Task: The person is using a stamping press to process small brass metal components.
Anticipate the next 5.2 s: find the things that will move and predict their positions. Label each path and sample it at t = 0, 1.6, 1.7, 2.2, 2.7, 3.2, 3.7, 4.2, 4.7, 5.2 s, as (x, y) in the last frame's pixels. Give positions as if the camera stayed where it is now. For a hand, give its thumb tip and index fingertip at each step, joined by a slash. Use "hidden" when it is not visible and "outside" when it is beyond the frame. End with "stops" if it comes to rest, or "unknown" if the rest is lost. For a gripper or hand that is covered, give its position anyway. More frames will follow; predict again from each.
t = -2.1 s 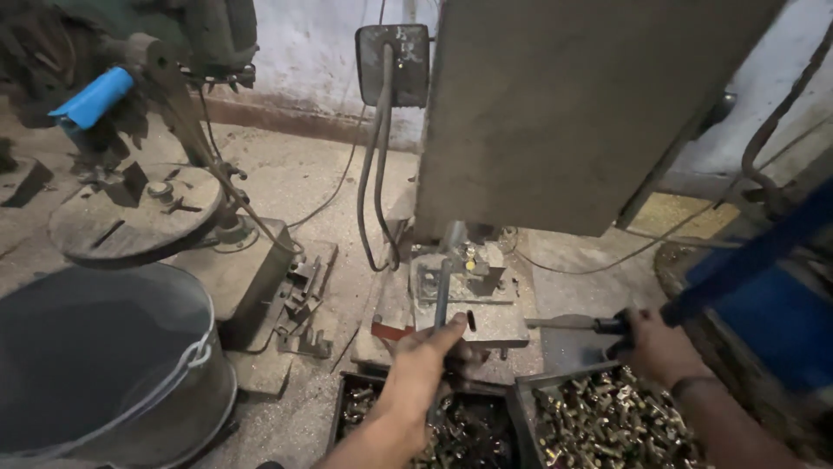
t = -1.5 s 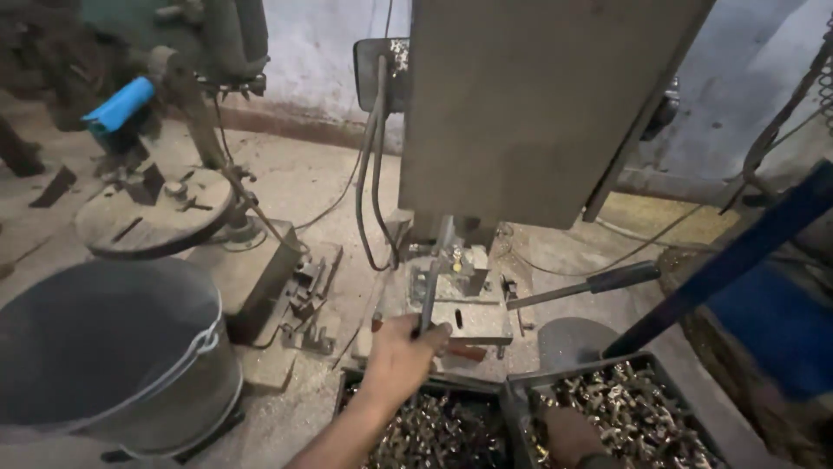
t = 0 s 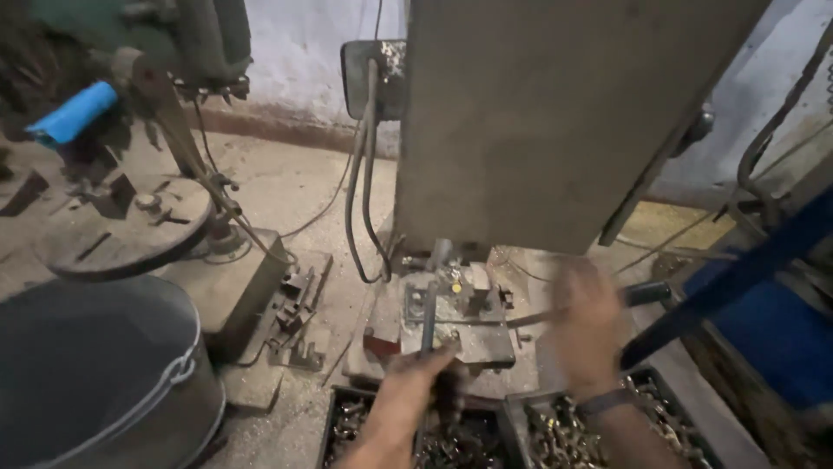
steel rod clamp lever: (427, 339) (400, 319) (399, 319) (396, 321) (424, 344) (424, 341) (428, 336) (398, 328) (396, 328) (424, 338)
press lever with black grip: (599, 304) (599, 304) (599, 304) (599, 304) (599, 304) (581, 335) (590, 330) (592, 307) stops
small brass fitting: hidden hidden hidden (472, 330) (456, 282) (456, 282) (456, 282) hidden hidden hidden
left hand: (457, 359)/(451, 367) (412, 342)/(403, 349) (406, 340)/(396, 343) (405, 341)/(396, 336) (460, 374)/(460, 394) (439, 347)/(441, 375) (447, 348)/(447, 373) (407, 351)/(396, 357) (404, 351)/(393, 352) (443, 367)/(441, 384)

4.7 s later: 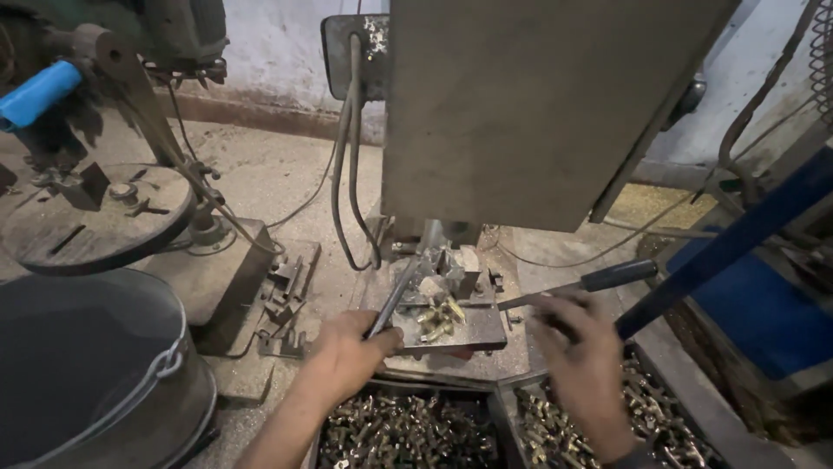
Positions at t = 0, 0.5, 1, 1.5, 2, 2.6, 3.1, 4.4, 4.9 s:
steel rod clamp lever: (384, 314) (412, 323) (416, 323) (417, 323) (420, 325) (382, 312) (388, 315) (415, 319) (380, 311)
press lever with black grip: (581, 287) (581, 287) (575, 309) (576, 314) (580, 287) (580, 287) (580, 287) (581, 309) (580, 289)
left hand: (393, 337)/(383, 339) (432, 351)/(432, 369) (433, 335)/(441, 361) (435, 335)/(443, 356) (431, 343)/(432, 368) (392, 336)/(386, 346) (397, 341)/(392, 354) (434, 332)/(438, 355) (394, 332)/(389, 347)
right hand: (529, 330)/(529, 314) (462, 288)/(473, 277) (617, 356)/(628, 287) (602, 353)/(619, 298) (545, 423)/(543, 414) (539, 373)/(540, 364) (446, 298)/(451, 290) (622, 320)/(634, 287) (529, 456)/(524, 450)

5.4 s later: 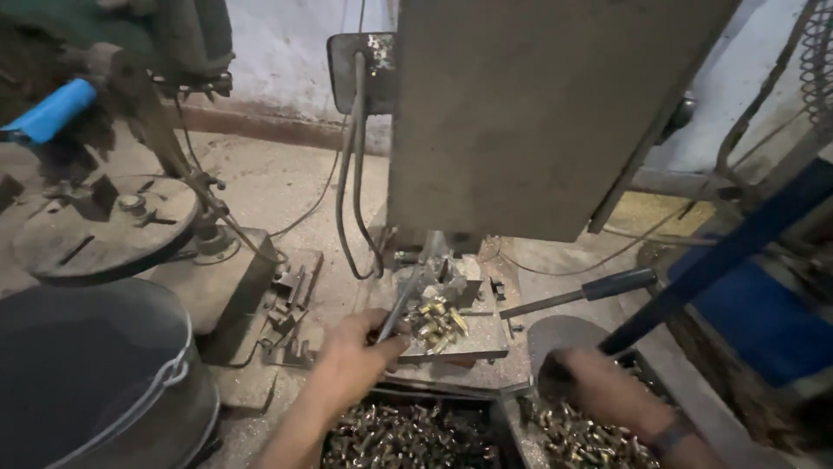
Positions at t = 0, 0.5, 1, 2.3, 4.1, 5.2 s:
steel rod clamp lever: (392, 319) (402, 320) (404, 323) (425, 331) (394, 325) (394, 326)
left hand: (401, 342)/(399, 331) (423, 349)/(428, 326) (412, 342)/(402, 339) (450, 340)/(455, 369) (406, 343)/(406, 354) (409, 343)/(405, 362)
right hand: (547, 390)/(543, 383) (454, 343)/(456, 331) (455, 306)/(462, 296) (546, 288)/(558, 271) outside (446, 306)/(451, 280)

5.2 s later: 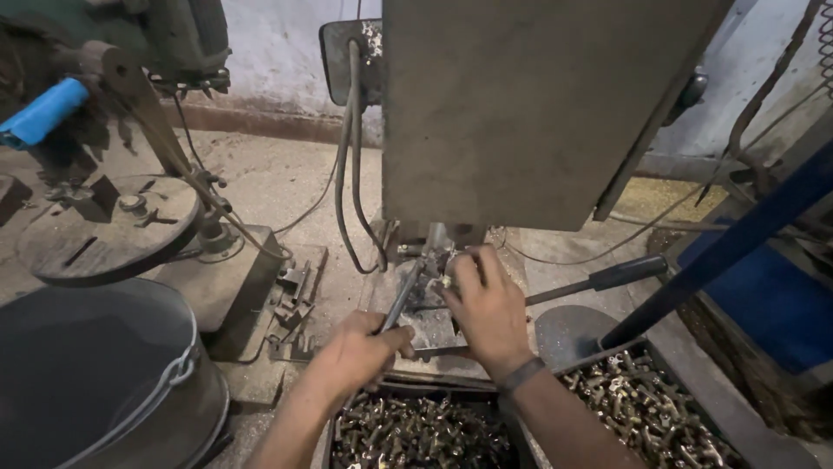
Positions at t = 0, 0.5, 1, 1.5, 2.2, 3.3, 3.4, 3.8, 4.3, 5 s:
steel rod clamp lever: (392, 317) (410, 319) (424, 317) (424, 320) (388, 311) (418, 326) (419, 326) (390, 314) (414, 324) (423, 319)
press lever with black grip: (588, 284) (588, 284) (585, 299) (583, 316) (580, 281) (580, 281) (580, 281) (580, 281) (580, 281) (584, 318)
small brass fitting: (446, 278) (450, 258) (453, 259) (453, 259) hidden hidden hidden hidden hidden hidden
left hand: (407, 334)/(403, 353) (427, 351)/(418, 368) (441, 321)/(438, 356) (441, 320)/(438, 351) (403, 327)/(393, 345) (445, 352)/(432, 363) (443, 349)/(430, 370) (407, 333)/(389, 356) (450, 349)/(449, 371) (440, 320)/(434, 351)
right hand: (444, 295)/(448, 269) (444, 289)/(452, 275) (600, 276)/(619, 267) (594, 307)/(599, 299) (555, 440)/(557, 438) (460, 300)/(466, 292) (460, 301)/(463, 288) (452, 309)/(442, 292) (539, 261)/(553, 243) (603, 306)/(605, 301)

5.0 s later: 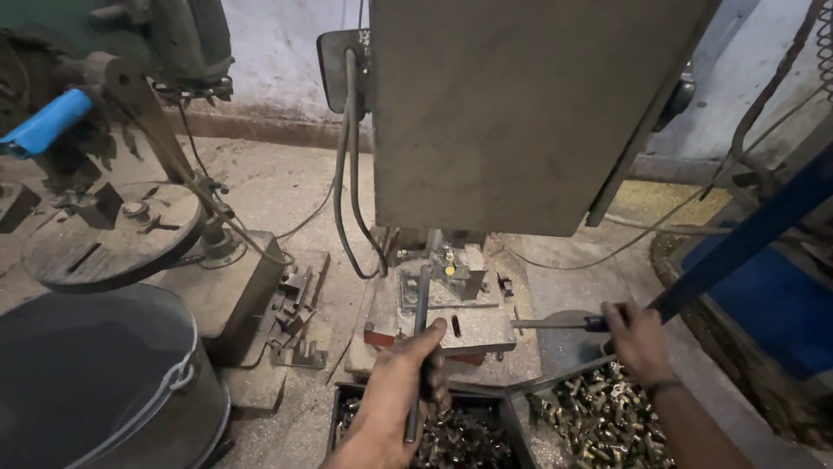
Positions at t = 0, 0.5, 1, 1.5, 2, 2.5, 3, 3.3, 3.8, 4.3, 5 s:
steel rod clamp lever: (420, 324) (413, 325) (391, 320) (394, 319) (418, 330) (421, 328) (422, 325) (415, 327) (390, 316) (396, 319) (417, 331)
press lever with black grip: (583, 323) (584, 285) (584, 285) (584, 285) (584, 285) (586, 314) (589, 312) (588, 288) stops
left hand: (438, 325)/(431, 357) (427, 340)/(423, 359) (403, 339)/(396, 354) (406, 335)/(386, 333) (452, 347)/(453, 372) (440, 336)/(441, 362) (442, 330)/(443, 355) (430, 344)/(425, 365) (402, 338)/(385, 339) (411, 339)/(394, 340) (452, 351)/(443, 373)
right hand: (605, 310)/(607, 304) (557, 401)/(557, 384) (541, 427)/(539, 419) (439, 346)/(433, 312) (477, 290)/(488, 274) (599, 297)/(615, 287) (641, 283)/(646, 284) (572, 386)/(572, 378) (557, 413)/(558, 401) (439, 309)/(453, 288) (474, 279)/(478, 263)

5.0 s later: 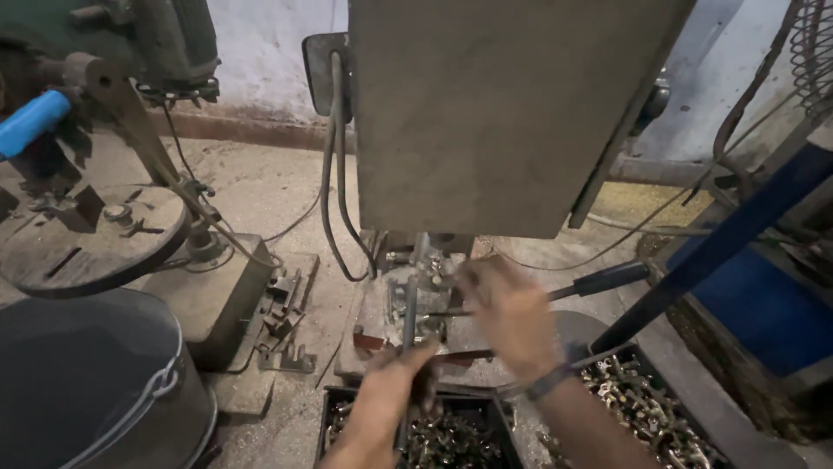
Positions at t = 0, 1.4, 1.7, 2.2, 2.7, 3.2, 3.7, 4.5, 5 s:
steel rod clamp lever: (409, 332) (403, 328) (378, 320) (386, 320) (389, 323) (409, 329) (412, 326) (409, 329) (381, 319)
left hand: (443, 351)/(434, 373) (418, 344)/(408, 360) (388, 339)/(372, 334) (392, 340)/(379, 337) (405, 340)/(393, 347) (433, 355)/(438, 368) (425, 333)/(432, 356) (427, 338)/(432, 365) (390, 341)/(379, 337)
right hand: (464, 281)/(468, 265) (537, 439)/(526, 414) (524, 449)/(530, 442) (518, 384)/(513, 377) (437, 292)/(444, 277) (446, 288)/(448, 272) (604, 290)/(620, 279) (634, 313)/(612, 331) (546, 445)/(541, 425)

